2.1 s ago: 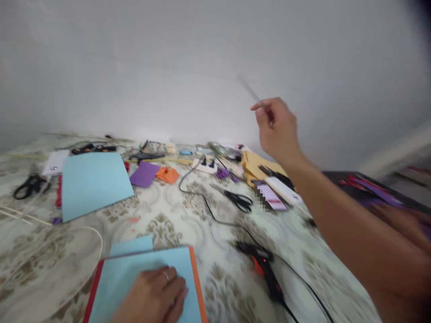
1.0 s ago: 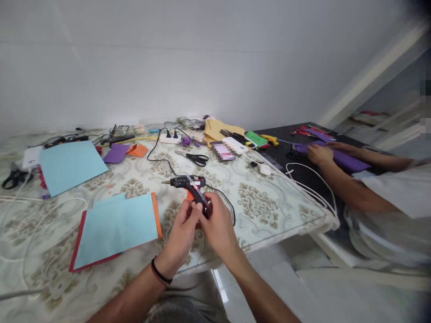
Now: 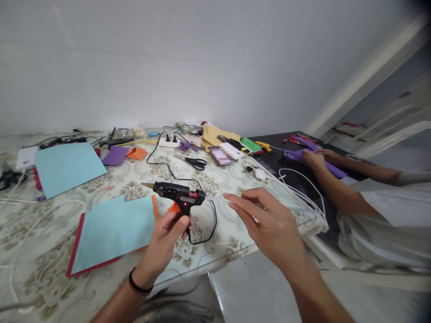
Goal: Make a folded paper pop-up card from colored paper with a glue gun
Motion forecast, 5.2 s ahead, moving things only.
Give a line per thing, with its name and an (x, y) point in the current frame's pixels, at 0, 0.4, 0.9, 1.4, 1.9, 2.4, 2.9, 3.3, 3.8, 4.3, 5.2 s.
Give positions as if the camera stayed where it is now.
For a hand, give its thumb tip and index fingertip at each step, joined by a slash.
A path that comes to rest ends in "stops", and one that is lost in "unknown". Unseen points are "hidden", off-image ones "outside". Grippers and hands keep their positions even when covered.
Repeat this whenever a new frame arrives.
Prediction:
black and orange glue gun: (182, 196) (180, 196) (181, 198) (195, 190) (195, 195) (196, 196) (195, 194) (195, 194) (171, 197) (166, 199) (188, 185)
long clear glue stick: (230, 200) (227, 198) (249, 205) (236, 194) (235, 201) (235, 202) (241, 205) (246, 206) (223, 228) (206, 234) (226, 199)
light blue card with folded colored paper pieces: (116, 232) (116, 232) (116, 232) (116, 232) (125, 229) (125, 231) (122, 232) (120, 232) (121, 230) (118, 243) (153, 222)
left hand: (186, 215)/(191, 223) (188, 215)/(194, 217) (188, 211)/(197, 217) (154, 226)/(155, 204) (125, 217)/(131, 197) (122, 249)/(128, 232) (119, 242)/(123, 245) (25, 204)/(43, 208) (99, 232)/(75, 213) (89, 224)/(88, 221) (122, 204)/(122, 210)
right hand: (235, 203)/(224, 196) (228, 197)/(218, 194) (188, 206)/(182, 211) (186, 192)/(187, 203) (186, 196)/(188, 207) (187, 197)/(189, 207) (186, 197)/(188, 207) (186, 197)/(189, 207) (154, 210)/(159, 208) (147, 213)/(161, 214) (174, 196)/(185, 198)

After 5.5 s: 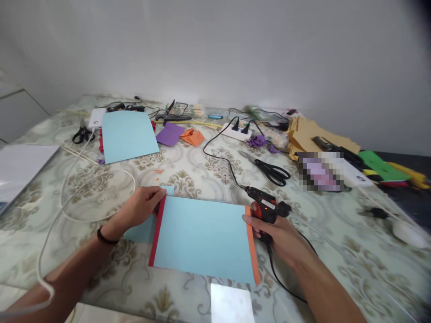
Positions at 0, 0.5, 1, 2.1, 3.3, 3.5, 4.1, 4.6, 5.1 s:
black and orange glue gun: (266, 205) (264, 206) (264, 209) (268, 210) (286, 222) (293, 223) (306, 223) (313, 221) (310, 221)
long clear glue stick: (350, 255) (348, 256) (360, 272) (385, 301) outside outside outside outside outside
light blue card with folded colored paper pieces: (205, 237) (206, 238) (205, 241) (203, 241) (198, 250) (199, 251) (199, 251) (200, 249) (197, 238)
left hand: (168, 192)/(157, 206) (168, 204)/(165, 202) (167, 199)/(164, 204) (170, 205)/(168, 203) (202, 215)/(200, 197) (219, 220)/(215, 204) (230, 216)/(219, 211) (245, 209)/(226, 207) (232, 191)/(215, 188)
right hand: (241, 214)/(251, 215) (242, 215)/(252, 214) (242, 217)/(252, 214) (242, 215)/(246, 212) (243, 214)/(242, 219) (245, 214)/(243, 217) (249, 218)/(239, 202) (255, 209)/(245, 205) (253, 209)/(248, 211)

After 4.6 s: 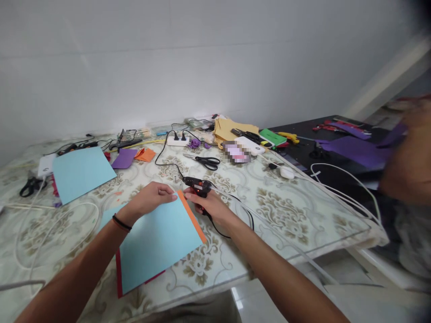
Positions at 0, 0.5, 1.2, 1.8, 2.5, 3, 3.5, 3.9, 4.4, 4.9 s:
black and orange glue gun: (199, 187) (199, 187) (197, 191) (224, 182) (221, 188) (221, 188) (221, 188) (221, 188) (222, 183) (226, 178)
long clear glue stick: (266, 228) (271, 228) (270, 228) (243, 239) (245, 252) (245, 252) (245, 252) (245, 252) (253, 240) (259, 236)
light blue card with folded colored paper pieces: (158, 240) (152, 232) (154, 233) (157, 234) (147, 221) (153, 231) (157, 232) (155, 233) (145, 234) (143, 231)
left hand: (180, 197)/(174, 201) (166, 187)/(160, 191) (156, 230)/(155, 200) (140, 277)/(145, 248) (111, 239)/(121, 228) unknown
right hand: (185, 194)/(185, 195) (185, 194)/(188, 198) (187, 197)/(190, 203) (233, 188)/(227, 182) (182, 215)/(172, 210) (173, 197)/(178, 203) (175, 255)/(161, 232) (173, 255)/(162, 232) (229, 187)/(223, 173) (226, 186)/(225, 182)

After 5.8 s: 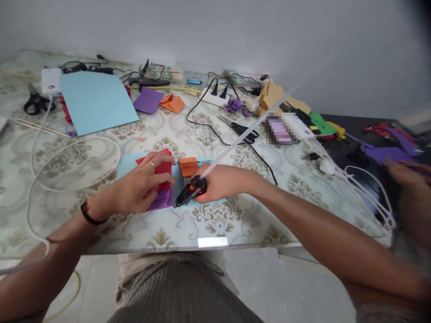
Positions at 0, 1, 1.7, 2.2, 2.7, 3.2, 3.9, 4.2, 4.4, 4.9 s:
black and orange glue gun: (192, 189) (188, 178) (188, 169) (189, 163) (189, 155) (187, 148) (193, 144) (203, 138) (210, 137) (234, 134)
long clear glue stick: (259, 121) (257, 114) (289, 104) (289, 96) (287, 103) (283, 85) (308, 98) (309, 107) (319, 116) (329, 147)
light blue card with folded colored paper pieces: (176, 182) (179, 183) (180, 181) (181, 180) (184, 179) (184, 179) (185, 179) (186, 179) stops
left hand: (153, 186)/(174, 188) (154, 185)/(173, 188) (153, 183)/(173, 186) (153, 182)/(173, 186) (150, 183)/(173, 185) (150, 183)/(173, 185) (151, 183)/(175, 184) (152, 185)/(176, 184) (156, 185)/(177, 185) (173, 194)/(182, 164)
right hand: (199, 198)/(202, 196) (193, 187)/(194, 184) (189, 177)/(192, 176) (187, 175)/(194, 174) (188, 167)/(190, 167) (190, 159)/(188, 159) (189, 159)/(185, 156) (193, 154)/(193, 151) (199, 154)/(200, 151) (215, 149)/(225, 157)

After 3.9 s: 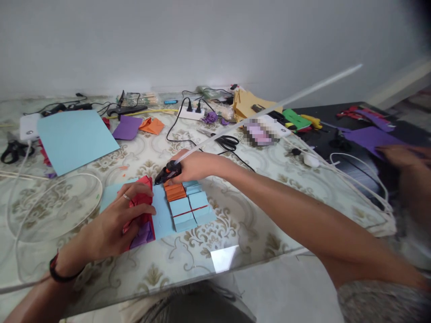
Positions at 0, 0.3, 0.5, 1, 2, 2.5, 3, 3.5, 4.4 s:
black and orange glue gun: (169, 170) (176, 164) (181, 162) (200, 156) (196, 206) (207, 199) (228, 202) (228, 205) (195, 210)
long clear glue stick: (263, 113) (264, 121) (275, 127) (293, 154) (338, 108) (373, 115) (319, 186) (324, 197) (275, 142)
light blue card with folded colored paper pieces: (163, 211) (165, 211) (167, 211) (169, 211) (164, 223) (164, 223) (166, 212) (164, 215) (173, 209)
left hand: (134, 218)/(157, 215) (135, 219)/(159, 215) (139, 218)/(161, 214) (162, 222)/(165, 189) (252, 172)/(238, 174) (196, 164)/(201, 164) (177, 180)/(172, 174) (176, 174)/(179, 172) (192, 177)/(201, 170)
right hand: (172, 183)/(169, 180) (174, 178)/(175, 174) (179, 177)/(182, 172) (194, 169)/(206, 175) (193, 229)/(214, 223) (202, 221)/(214, 216) (215, 217)/(212, 212) (217, 218)/(218, 219) (202, 216)/(205, 223)

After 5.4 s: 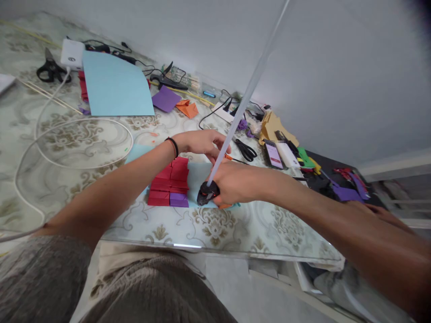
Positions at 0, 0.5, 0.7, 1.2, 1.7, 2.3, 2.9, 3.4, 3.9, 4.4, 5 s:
black and orange glue gun: (208, 192) (208, 183) (208, 179) (208, 171) (208, 164) (210, 158) (210, 160) (224, 165) (289, 174) (261, 185) (261, 185)
long clear glue stick: (248, 95) (252, 92) (262, 95) (284, 93) (301, 126) (308, 112) (308, 102) (330, 74) (362, 198) (318, 231) (297, 233)
left hand: (221, 160)/(228, 157) (233, 146)/(227, 155) (238, 131)/(227, 153) (236, 118)/(228, 152) (229, 116)/(230, 149) (229, 118)/(231, 147) (230, 121)/(232, 144) (231, 119)/(231, 146) (231, 141)/(220, 154) (220, 156)/(208, 159) (203, 196)/(202, 167)
right hand: (219, 198)/(224, 200) (217, 190)/(219, 191) (213, 186)/(216, 187) (215, 172)/(216, 174) (211, 163)/(209, 163) (215, 160)/(214, 161) (214, 161)/(211, 163) (221, 175)/(217, 177) (278, 174)/(268, 179) (262, 174)/(274, 196) (201, 180)/(202, 164)

